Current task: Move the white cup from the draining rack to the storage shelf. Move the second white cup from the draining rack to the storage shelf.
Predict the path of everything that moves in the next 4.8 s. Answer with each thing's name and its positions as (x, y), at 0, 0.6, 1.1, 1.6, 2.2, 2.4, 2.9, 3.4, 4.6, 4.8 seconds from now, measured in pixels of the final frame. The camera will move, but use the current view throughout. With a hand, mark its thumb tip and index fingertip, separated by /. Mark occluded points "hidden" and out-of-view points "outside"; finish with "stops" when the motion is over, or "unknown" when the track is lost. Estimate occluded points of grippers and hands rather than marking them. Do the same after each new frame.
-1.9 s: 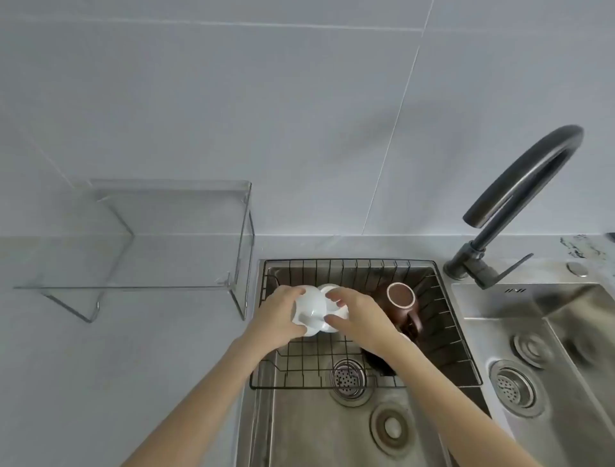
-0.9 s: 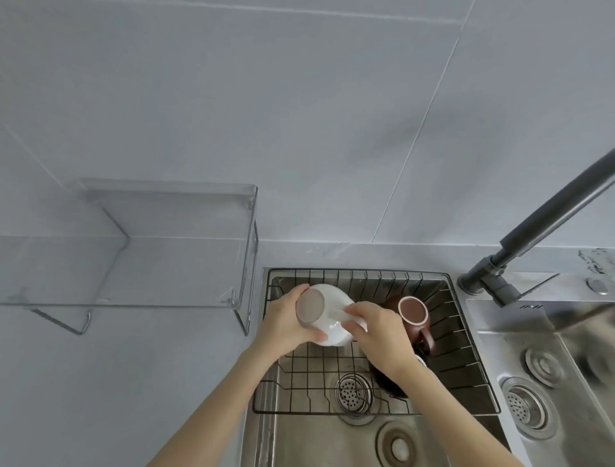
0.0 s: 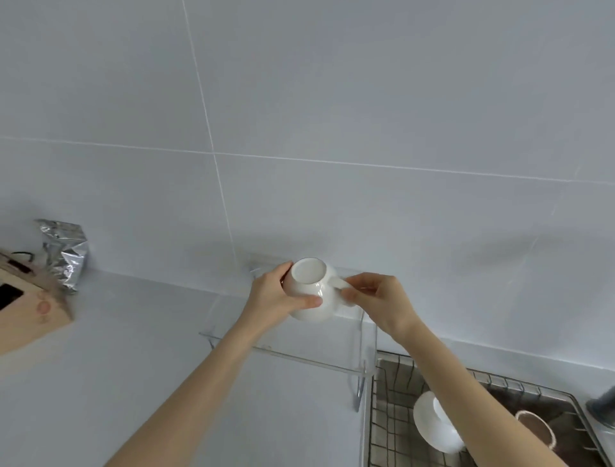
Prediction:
white ceramic cup: (312, 289) (263, 279) (264, 275) stops
white ceramic cup: (437, 422) (437, 422) (437, 422) (437, 422) (437, 422) (447, 421) (442, 425) (437, 417) (265, 295) (243, 303)
left hand: (325, 303)/(313, 271) (268, 281)/(263, 262) (269, 278)/(260, 264) (294, 278)/(280, 242) (465, 386)/(453, 349) (458, 423)/(447, 378) (450, 443)/(435, 387) (447, 438)/(427, 382) (263, 316)/(262, 273) (240, 321)/(242, 283)
right hand: (341, 292)/(338, 290) (283, 276)/(280, 274) (285, 273)/(281, 270) (314, 265)/(312, 253) (485, 363)/(476, 352) (496, 411)/(488, 398) (477, 439)/(478, 438) (473, 428)/(469, 420) (291, 295)/(290, 292) (268, 302)/(267, 298)

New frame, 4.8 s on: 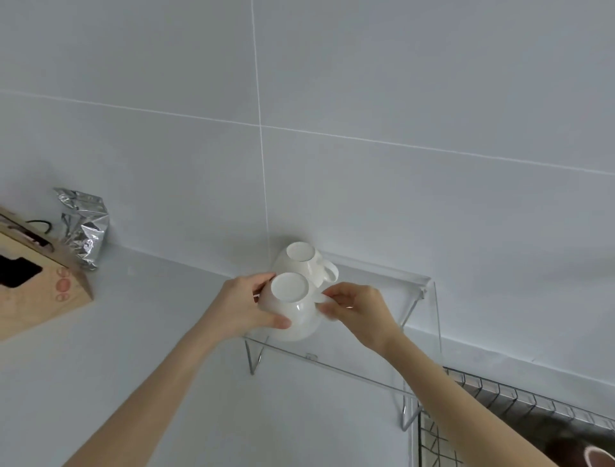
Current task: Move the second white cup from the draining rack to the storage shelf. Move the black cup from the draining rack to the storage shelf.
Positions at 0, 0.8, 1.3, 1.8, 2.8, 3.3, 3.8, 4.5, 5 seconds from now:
white ceramic cup: (291, 305) (283, 312) (282, 311) (267, 308) stops
black glossy cup: outside outside outside outside outside outside outside (444, 301) (387, 286)
left hand: (292, 330)/(289, 281) (277, 333)/(277, 285) (275, 333)/(276, 284) (372, 323)/(368, 291) outside outside outside/(591, 439) (461, 331)/(433, 271) (405, 301)/(394, 269)
right hand: (320, 306)/(319, 302) (304, 315)/(306, 310) (305, 315)/(306, 309) (411, 326)/(408, 306) outside outside outside (509, 306)/(501, 302) (427, 283)/(420, 281)

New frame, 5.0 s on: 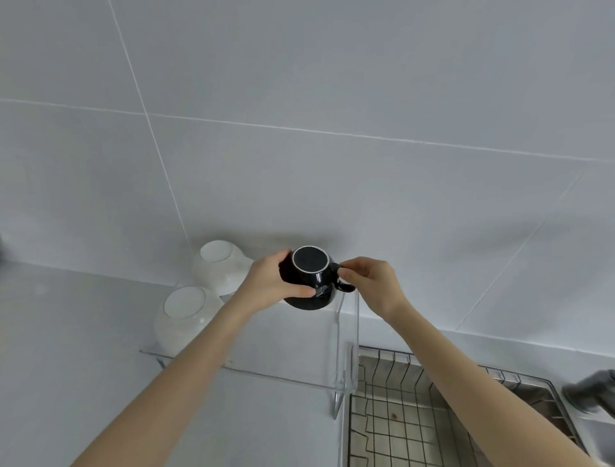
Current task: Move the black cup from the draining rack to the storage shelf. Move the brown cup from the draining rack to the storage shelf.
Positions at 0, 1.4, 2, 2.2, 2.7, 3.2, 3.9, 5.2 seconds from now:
brown ceramic cup: (505, 427) (505, 427) (505, 427) (505, 427) (502, 428) (502, 424) (423, 331) (293, 336)
left hand: (316, 294)/(310, 260) (314, 297)/(307, 263) (479, 391)/(476, 333) (525, 457)/(508, 390) (507, 456)/(496, 395) (512, 458)/(489, 389) (437, 379)/(414, 302) (292, 370)/(275, 309)
right hand: (342, 271)/(337, 270) (337, 273)/(331, 269) (534, 355)/(523, 339) (572, 434)/(567, 412) (538, 459)/(537, 446) (542, 454)/(540, 445) (476, 359)/(470, 355) (320, 348)/(321, 346)

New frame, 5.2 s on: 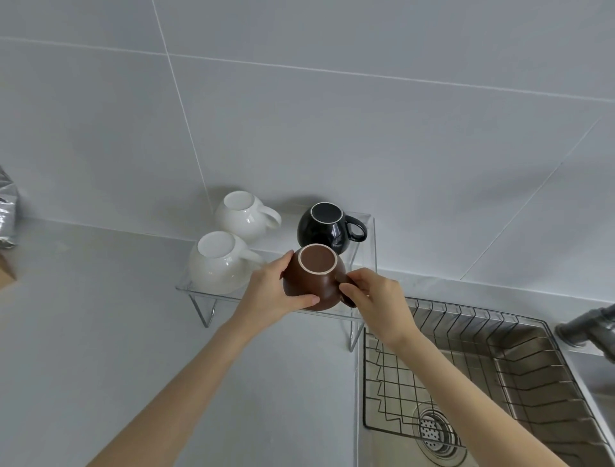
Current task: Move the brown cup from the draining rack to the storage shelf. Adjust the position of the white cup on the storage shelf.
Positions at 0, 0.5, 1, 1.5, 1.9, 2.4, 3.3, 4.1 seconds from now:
left hand: (319, 302)/(299, 252) (319, 303)/(298, 250) (325, 303)/(306, 244) (314, 299)/(302, 251) (312, 299)/(298, 252) (312, 299)/(298, 252) (231, 286)/(207, 241) (225, 284)/(202, 237)
right hand: (344, 283)/(344, 283) (345, 285)/(345, 285) (350, 292)/(346, 279) (361, 281)/(351, 273) (360, 281)/(352, 268) (361, 281)/(353, 269) (265, 271)/(258, 260) (265, 268)/(260, 273)

